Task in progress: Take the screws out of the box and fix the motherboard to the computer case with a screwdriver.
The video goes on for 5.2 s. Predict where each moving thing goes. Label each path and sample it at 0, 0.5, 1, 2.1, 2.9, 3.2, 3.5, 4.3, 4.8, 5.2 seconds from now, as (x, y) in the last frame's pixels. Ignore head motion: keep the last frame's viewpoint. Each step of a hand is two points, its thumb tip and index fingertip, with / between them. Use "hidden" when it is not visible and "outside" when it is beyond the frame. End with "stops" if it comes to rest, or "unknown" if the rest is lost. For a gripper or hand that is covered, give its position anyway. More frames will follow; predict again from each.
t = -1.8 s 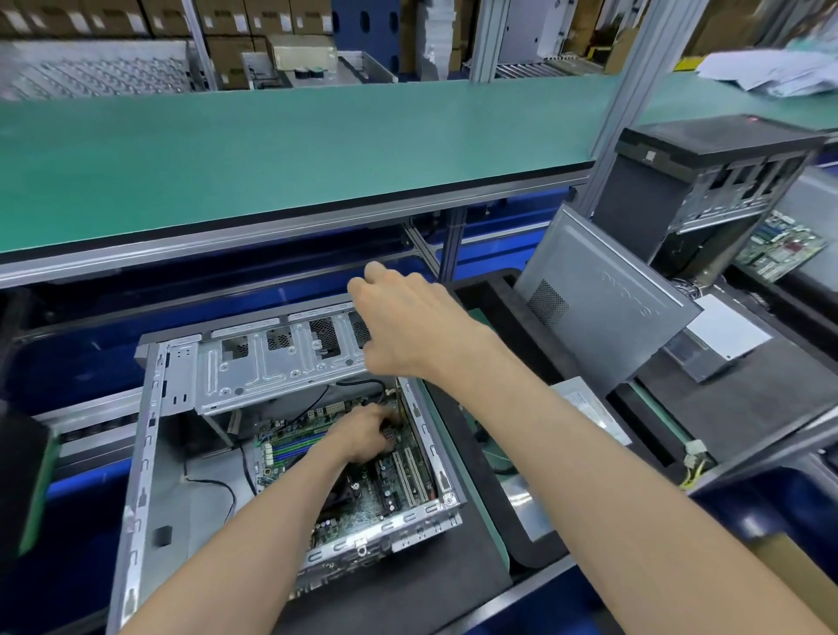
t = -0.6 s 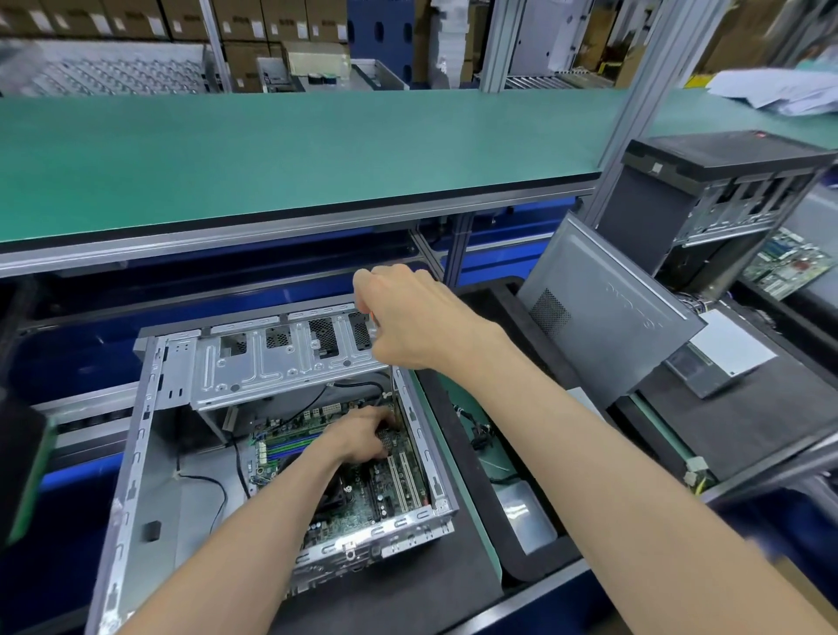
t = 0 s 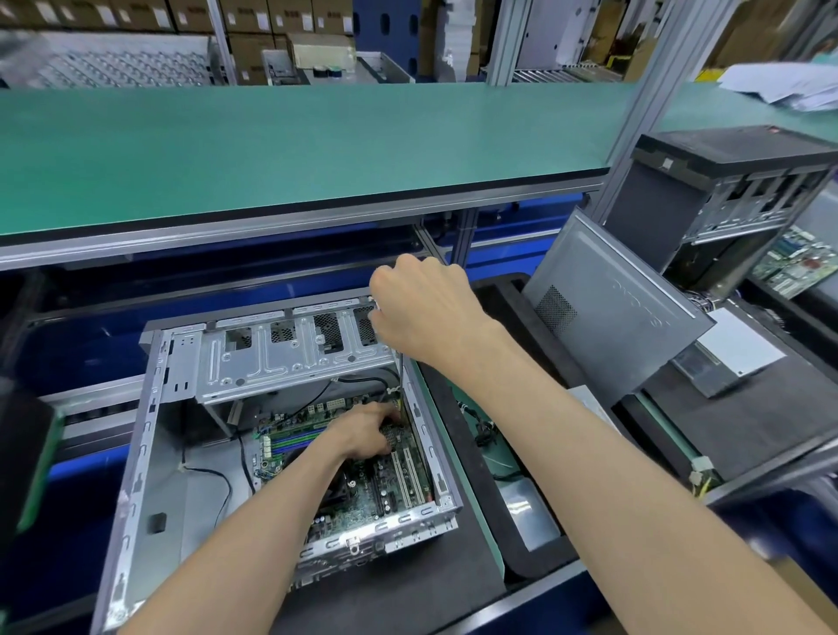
orange and grey screwdriver: (395, 356) (383, 331) (379, 327) (385, 326) (390, 328) (397, 349) (398, 345) (398, 345) (388, 335) (376, 313)
left hand: (383, 444)/(399, 413) (382, 444)/(400, 411) (380, 444)/(398, 410) (379, 446)/(401, 416) (379, 444)/(401, 410) (379, 446)/(402, 412) (378, 448)/(402, 417) (378, 445)/(402, 412) (378, 444)/(403, 413) (355, 405)/(362, 404)
right hand: (389, 296)/(397, 299) (377, 322)/(371, 301) (377, 309)/(375, 294) (382, 318)/(376, 300) (386, 314)/(380, 292) (374, 300)/(385, 286) (384, 289)/(389, 286) (375, 297)/(393, 291) (380, 306)/(372, 286) (377, 307)/(371, 285)

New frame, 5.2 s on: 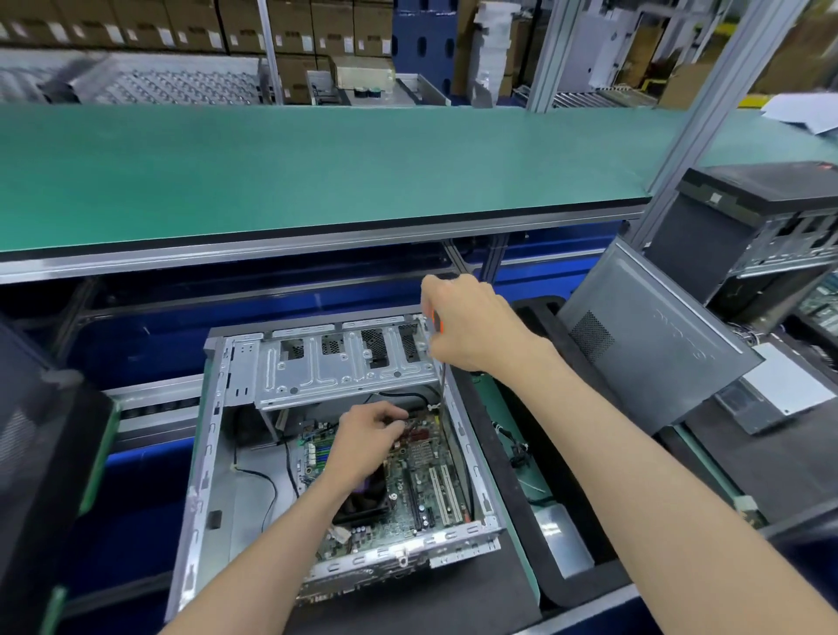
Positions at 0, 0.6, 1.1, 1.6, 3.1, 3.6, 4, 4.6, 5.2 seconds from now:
orange and grey screwdriver: (437, 335) (433, 360) (408, 306) (383, 308) (394, 307) (398, 301) (398, 298) (403, 305) (361, 320)
left hand: (402, 419)/(410, 418) (345, 425)/(345, 443) (325, 446)/(342, 408) (316, 458)/(335, 412) (314, 434)/(317, 432) (302, 423)/(310, 416) (294, 418)/(301, 412) (287, 451)/(299, 439) (281, 451)/(287, 452)
right hand: (438, 329)/(434, 309) (420, 369)/(429, 395) (369, 320)/(369, 369) (339, 325)/(338, 371) (348, 322)/(345, 370) (353, 317)/(342, 360) (353, 314)/(340, 349) (364, 320)/(356, 359) (328, 334)/(330, 370)

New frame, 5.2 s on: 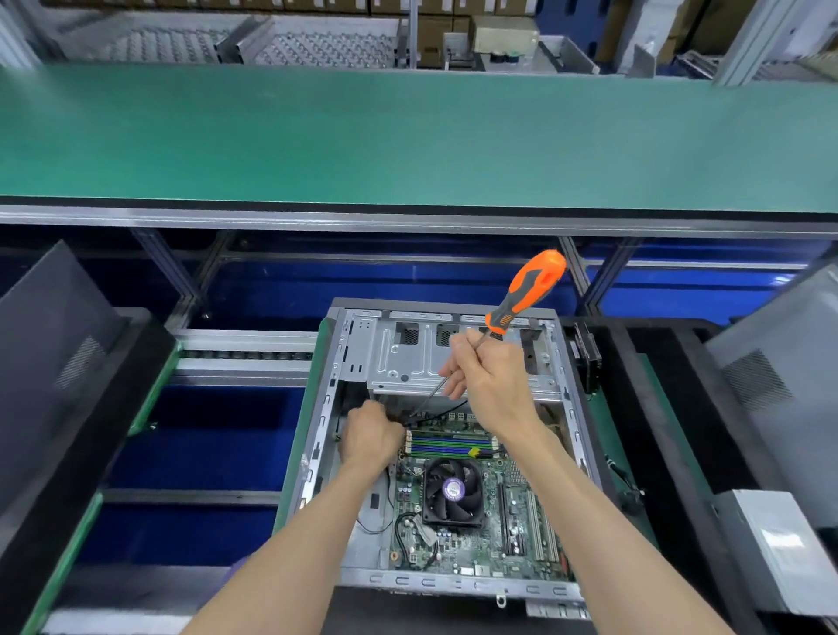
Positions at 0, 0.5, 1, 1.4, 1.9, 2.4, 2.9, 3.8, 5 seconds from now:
orange and grey screwdriver: (496, 325) (460, 342) (450, 268) (414, 200) (428, 238) (416, 290) (414, 307) (406, 309) (406, 336)
left hand: (381, 434)/(387, 437) (410, 417)/(404, 413) (421, 415)/(417, 409) (417, 354)/(413, 351) (413, 366)/(408, 365) (415, 363)/(409, 367) (416, 362)/(412, 364) (410, 363)/(411, 367) (403, 369)/(407, 376)
right hand: (457, 334)/(451, 371) (425, 347)/(429, 374) (423, 248)/(439, 249) (390, 178)/(411, 200) (407, 211)/(423, 232) (395, 277)/(407, 287) (394, 309)/(406, 314) (393, 306)/(395, 258) (394, 291)/(404, 288)

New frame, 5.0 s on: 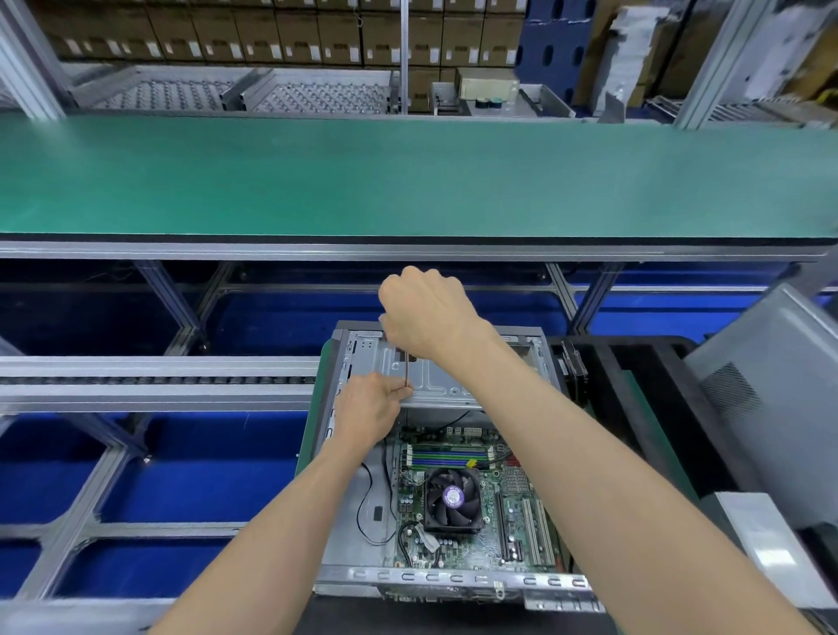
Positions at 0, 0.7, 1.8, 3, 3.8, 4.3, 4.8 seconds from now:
left hand: (403, 383)/(407, 390) (406, 383)/(409, 391) (405, 418)/(385, 445) (383, 460)/(399, 427) (385, 461)/(400, 430) stops

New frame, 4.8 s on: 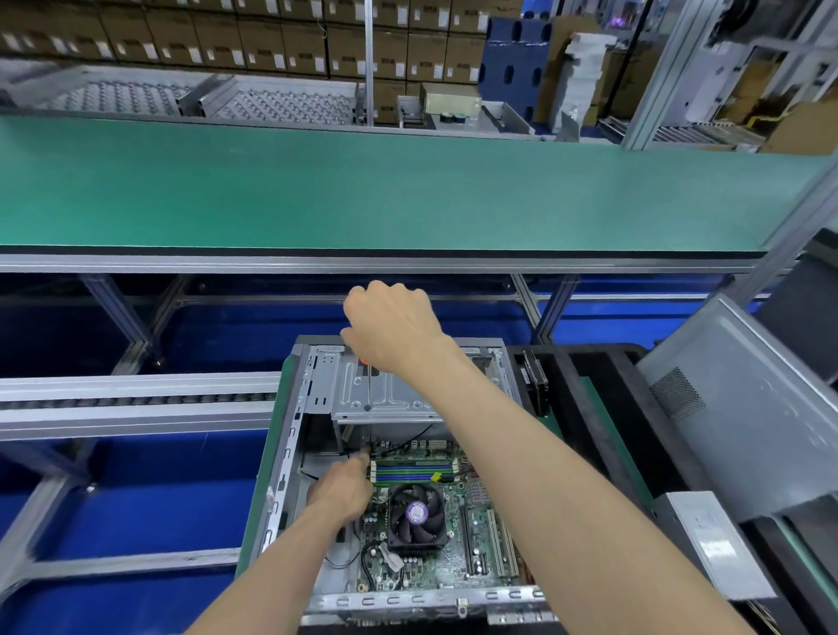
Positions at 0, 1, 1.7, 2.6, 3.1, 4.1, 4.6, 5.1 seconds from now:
orange and grey screwdriver: (369, 367) (370, 369) (369, 370) (368, 366) (364, 352) (372, 295) (409, 259) (453, 298)
left hand: (349, 480)/(366, 451) (350, 480)/(365, 453) (350, 480)/(365, 447) (350, 480)/(367, 459) (350, 480)/(366, 451) (356, 449)/(362, 448) (390, 433)/(394, 470) (366, 441)/(373, 462)
right hand: (351, 322)/(363, 314) (355, 327)/(365, 315) (352, 332)/(363, 324) (355, 323)/(363, 314) (365, 335)/(359, 316) (360, 321)/(364, 345) (383, 358)/(380, 388) (417, 392)/(410, 425)

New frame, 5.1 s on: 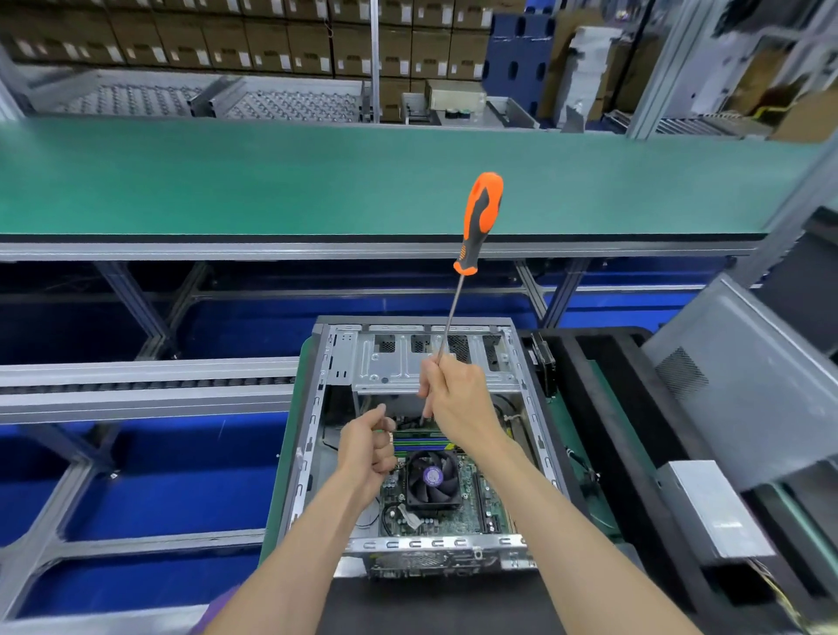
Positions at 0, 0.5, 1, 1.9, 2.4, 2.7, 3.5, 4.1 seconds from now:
orange and grey screwdriver: (465, 271) (416, 280) (446, 276) (483, 264) (450, 230) (431, 242) (471, 286) (474, 284)
open metal computer case with motherboard: (422, 435) (424, 433) (426, 423) (447, 408) (440, 390) stops
left hand: (385, 409)/(392, 428) (414, 378)/(398, 388) (436, 374)/(426, 373) (507, 400)/(499, 403) (451, 387)/(458, 385) (426, 402)/(420, 416) (357, 388)/(371, 375) (371, 393)/(387, 377)
right hand: (433, 358)/(427, 389) (473, 359)/(465, 375) (491, 350)/(486, 372) (514, 336)/(505, 359) (458, 316)/(442, 330) (419, 323)/(411, 339) (459, 282)/(439, 312) (462, 280)/(442, 307)

